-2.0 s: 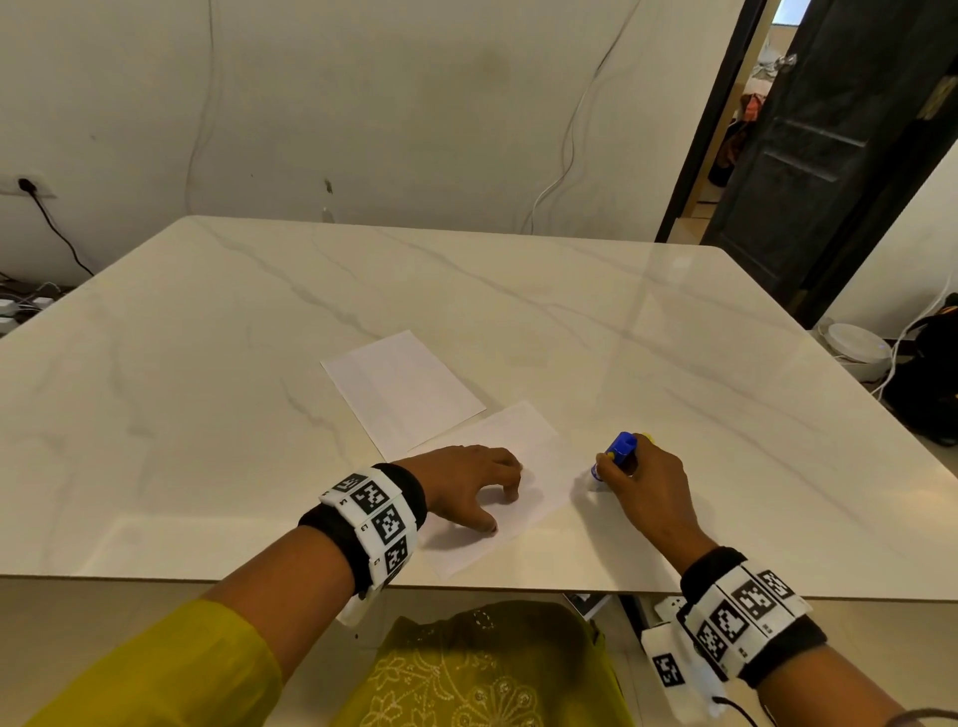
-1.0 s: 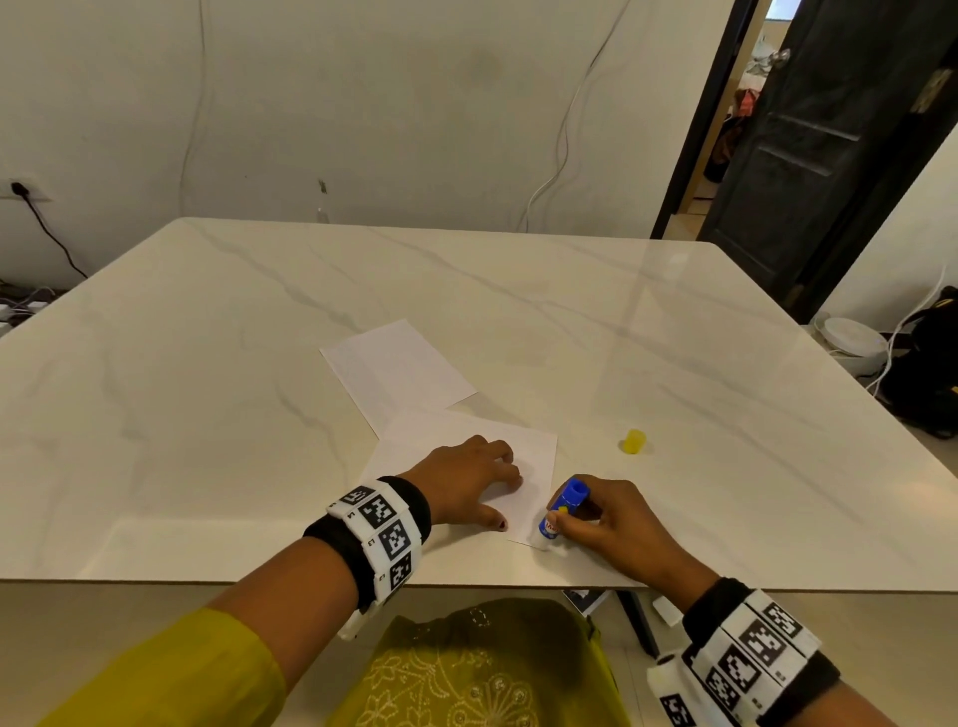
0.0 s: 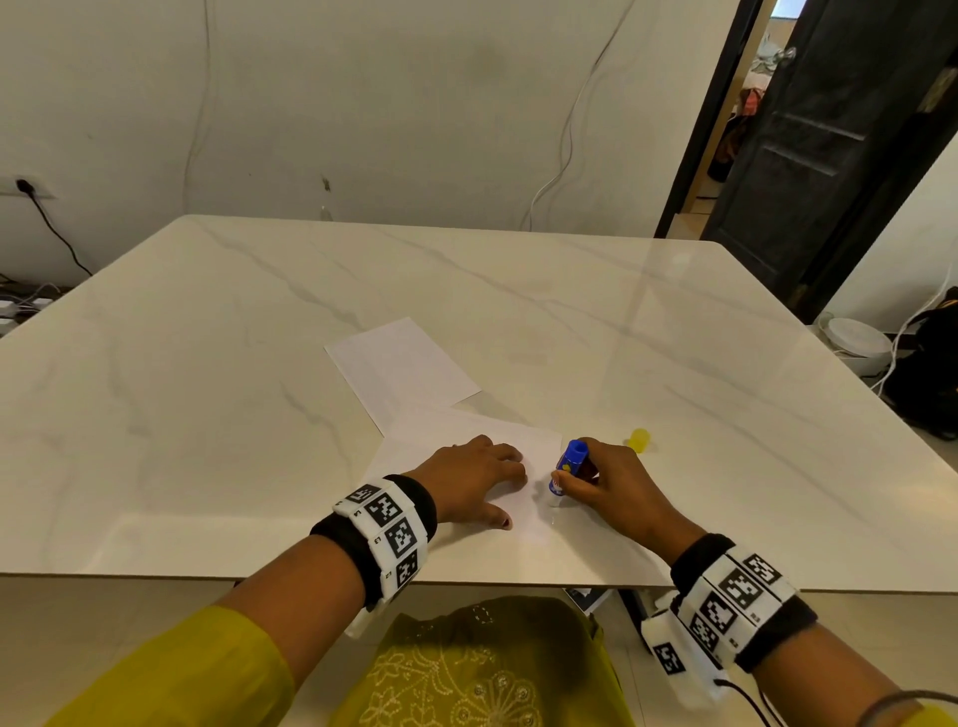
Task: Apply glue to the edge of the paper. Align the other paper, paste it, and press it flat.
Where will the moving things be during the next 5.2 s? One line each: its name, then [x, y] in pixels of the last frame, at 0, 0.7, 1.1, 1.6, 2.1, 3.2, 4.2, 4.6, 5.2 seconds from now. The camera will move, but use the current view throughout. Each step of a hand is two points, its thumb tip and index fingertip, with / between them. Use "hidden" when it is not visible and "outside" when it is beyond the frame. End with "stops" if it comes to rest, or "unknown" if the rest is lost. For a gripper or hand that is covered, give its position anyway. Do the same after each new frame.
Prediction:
blue glue stick: [569, 466] [579, 430] [581, 425] [586, 420] [642, 398] [561, 422] [701, 457] stops
printed paper sheet with dark header: [401, 375] [401, 375] [401, 375] [401, 375] [401, 375] [401, 375] [401, 370] [380, 375] [342, 386]
left hand: [509, 523]/[522, 481] [508, 522]/[522, 481] [508, 522]/[523, 481] [509, 522]/[525, 478] [534, 486]/[525, 468] [570, 427]/[558, 426] [405, 427]/[396, 394] [394, 410]/[379, 403] [371, 429]/[349, 401]
right hand: [551, 472]/[562, 468] [567, 434]/[573, 441] [571, 428]/[572, 430] [577, 425]/[577, 404] [661, 406]/[646, 386] [525, 450]/[567, 420] [673, 473]/[696, 455] [685, 505]/[730, 489] [503, 539]/[499, 482]

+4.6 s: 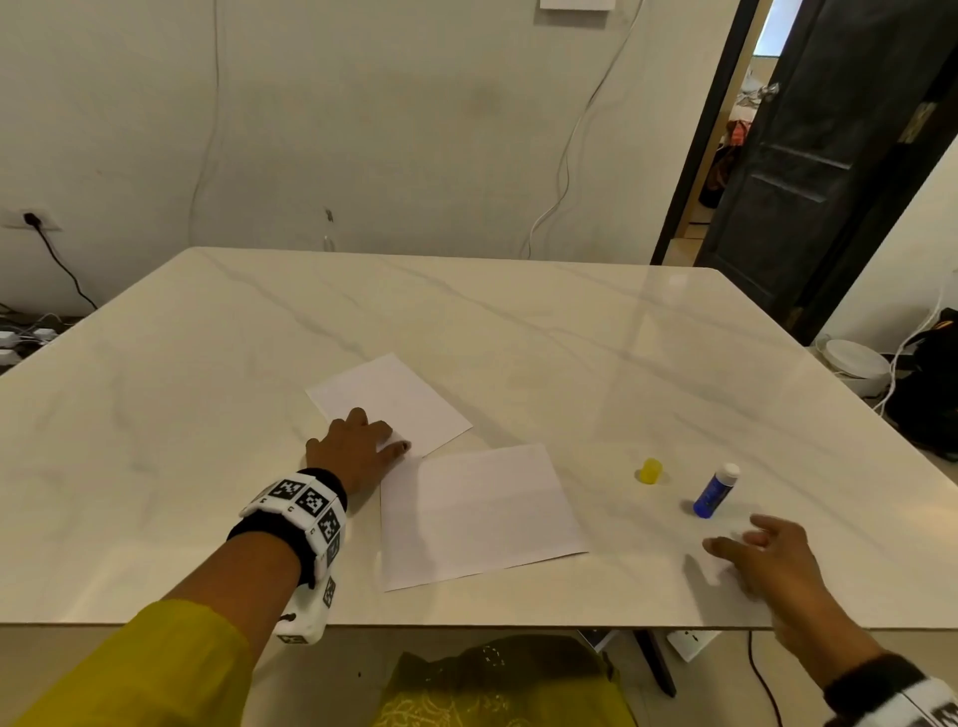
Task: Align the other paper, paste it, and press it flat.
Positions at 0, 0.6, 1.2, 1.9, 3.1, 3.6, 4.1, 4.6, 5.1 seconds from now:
printed paper sheet with dark header: [389, 408] [350, 420] [313, 446] [504, 350] [480, 516] [480, 517] [479, 520] stops
left hand: [403, 443]/[387, 436] [380, 462]/[356, 434] [370, 476]/[333, 433] [447, 321]/[480, 313] [373, 489]/[378, 485] stops
right hand: [703, 539]/[747, 521] [519, 579]/[512, 518] [536, 573]/[531, 521] [585, 391]/[576, 386] [548, 469]/[540, 468] [551, 469]/[538, 469] [550, 466]/[543, 463] [577, 501]/[579, 496] [581, 516]/[588, 517]

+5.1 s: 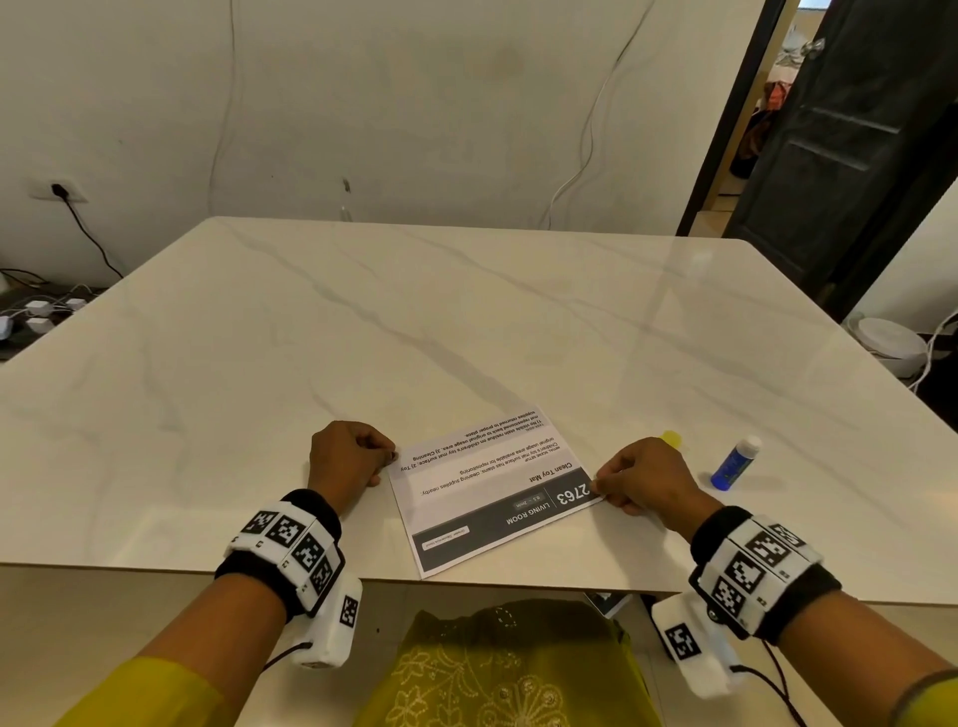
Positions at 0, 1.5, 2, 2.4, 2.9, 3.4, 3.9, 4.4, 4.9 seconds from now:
printed paper sheet with dark header: [493, 489] [512, 478] [542, 407] [526, 394] [529, 393] [533, 403] [517, 404] [516, 405] [509, 403]
left hand: [391, 453]/[394, 453] [469, 383]/[459, 345] [502, 299]/[511, 306] [475, 294]/[487, 297] [467, 297]/[478, 299] [478, 300]/[486, 292] [536, 288]/[537, 290] [531, 292]/[534, 295] [501, 293]/[506, 295]
right hand: [596, 485]/[603, 486] [592, 436]/[588, 440] [604, 310]/[592, 319] [612, 293]/[601, 301] [612, 286]/[602, 296] [608, 287]/[599, 298] [561, 281]/[555, 289] [553, 283]/[551, 295] [544, 300]/[545, 307]

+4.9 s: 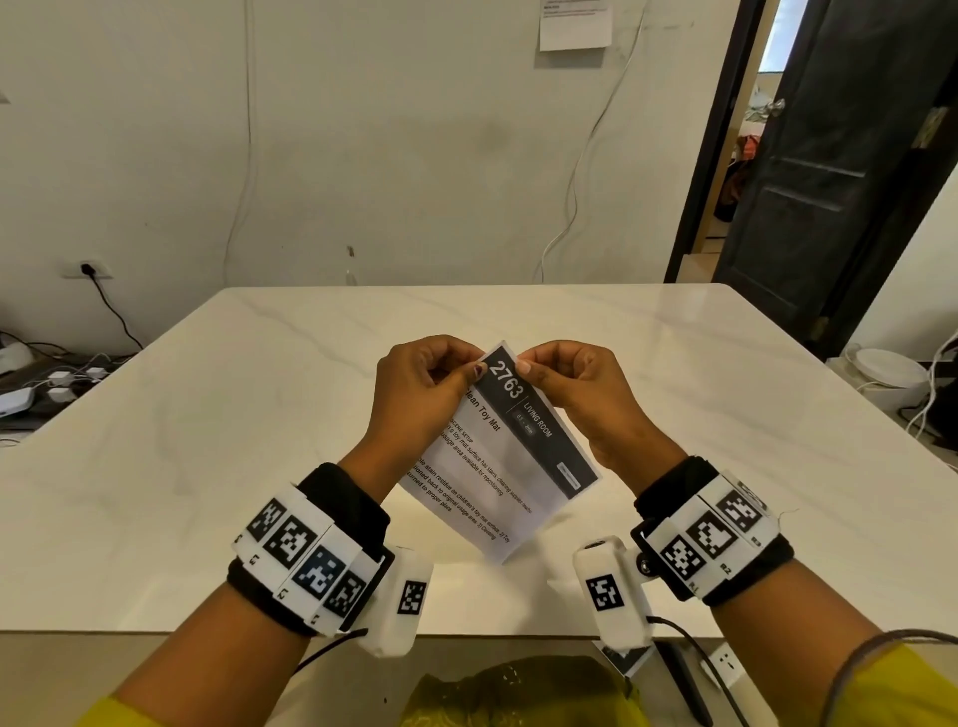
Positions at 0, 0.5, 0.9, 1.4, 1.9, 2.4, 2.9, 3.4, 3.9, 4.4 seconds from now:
printed paper sheet with dark header: [491, 453] [464, 471] [458, 473] [457, 476] [457, 477] [455, 472] [455, 472] [461, 464] [455, 455] [454, 459]
left hand: [479, 354]/[484, 356] [443, 349]/[448, 352] [447, 370]/[448, 373] [440, 375]/[445, 379] [439, 378]/[446, 379] [432, 373]/[438, 372] [428, 370]/[435, 371] [444, 382]/[448, 348] [444, 397]/[452, 403] [482, 388]/[486, 395]
right hand: [518, 358]/[519, 364] [463, 370]/[464, 374] [456, 385]/[458, 387] [453, 390]/[455, 390] [452, 394]/[454, 393] [466, 393]/[469, 396] [462, 393]/[467, 396] [486, 393]/[485, 399] [511, 392]/[515, 401] [497, 393]/[501, 400]

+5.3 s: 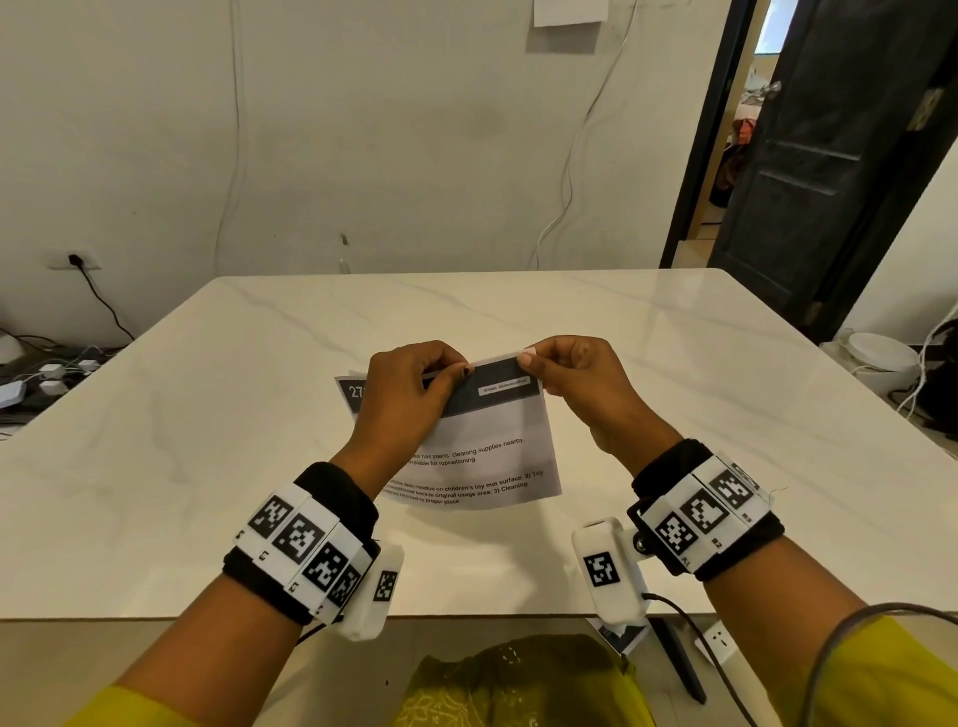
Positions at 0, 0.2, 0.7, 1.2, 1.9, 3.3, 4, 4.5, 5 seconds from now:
printed paper sheet with dark header: [457, 435] [464, 440] [455, 435] [445, 444] [454, 449] [460, 433] [466, 437] [478, 442] [481, 445]
left hand: [461, 359]/[468, 372] [466, 362]/[470, 373] [457, 360]/[463, 373] [478, 347]/[484, 351] [477, 351]/[484, 353] [482, 359]/[486, 366] [481, 352]/[489, 362] [436, 335]/[444, 344] [464, 356]/[446, 293]
right hand: [520, 349]/[518, 359] [521, 349]/[520, 362] [515, 358]/[519, 369] [497, 362]/[494, 368] [501, 363]/[496, 367] [503, 355]/[505, 322] [512, 345]/[509, 352] [512, 368]/[509, 374] [491, 379]/[493, 381]

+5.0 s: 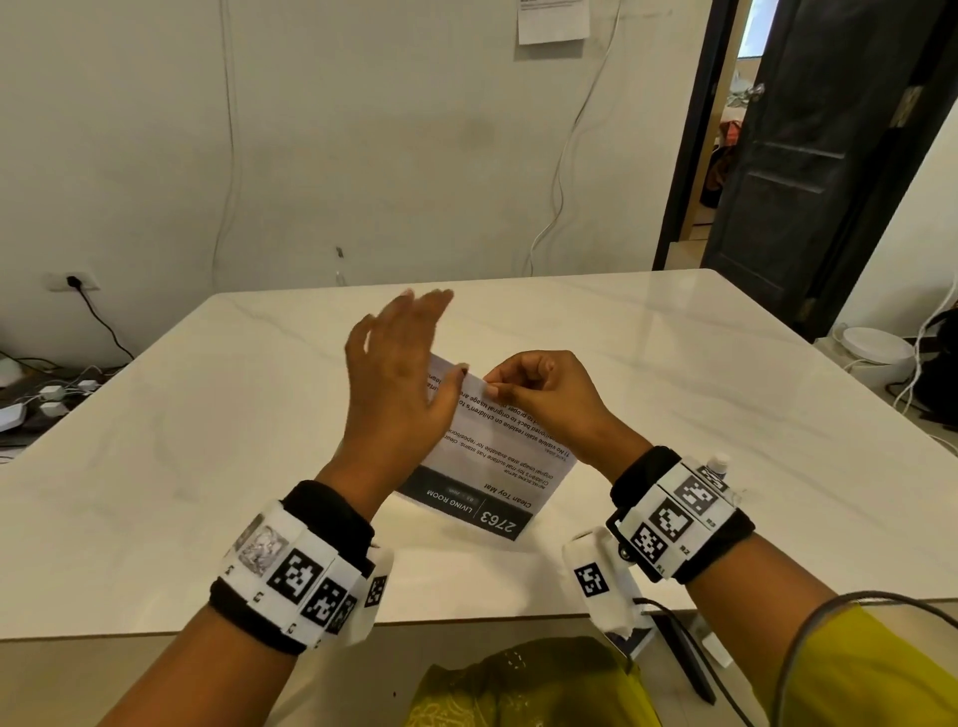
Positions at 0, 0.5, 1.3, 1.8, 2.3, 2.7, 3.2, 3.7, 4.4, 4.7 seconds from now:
printed paper sheet with dark header: [476, 450] [468, 472] [461, 463] [462, 450] [449, 430] [467, 469] [479, 507] [474, 503] [437, 487] [423, 484]
left hand: [457, 363]/[437, 302] [458, 388]/[465, 402] [435, 402]/[442, 408] [420, 393]/[429, 401] [393, 382]/[404, 385] [417, 437]/[413, 450] [431, 520]/[414, 498] [444, 524]/[447, 491] [421, 540]/[409, 484] [417, 527]/[401, 470]
right hand: [485, 385]/[486, 387] [496, 402]/[504, 396] [532, 391]/[530, 380] [534, 407]/[532, 414] [546, 419]/[548, 422] [541, 423]/[541, 424] [529, 448]/[536, 431] [507, 498]/[507, 460] [598, 451]/[597, 439] [625, 459]/[628, 454]

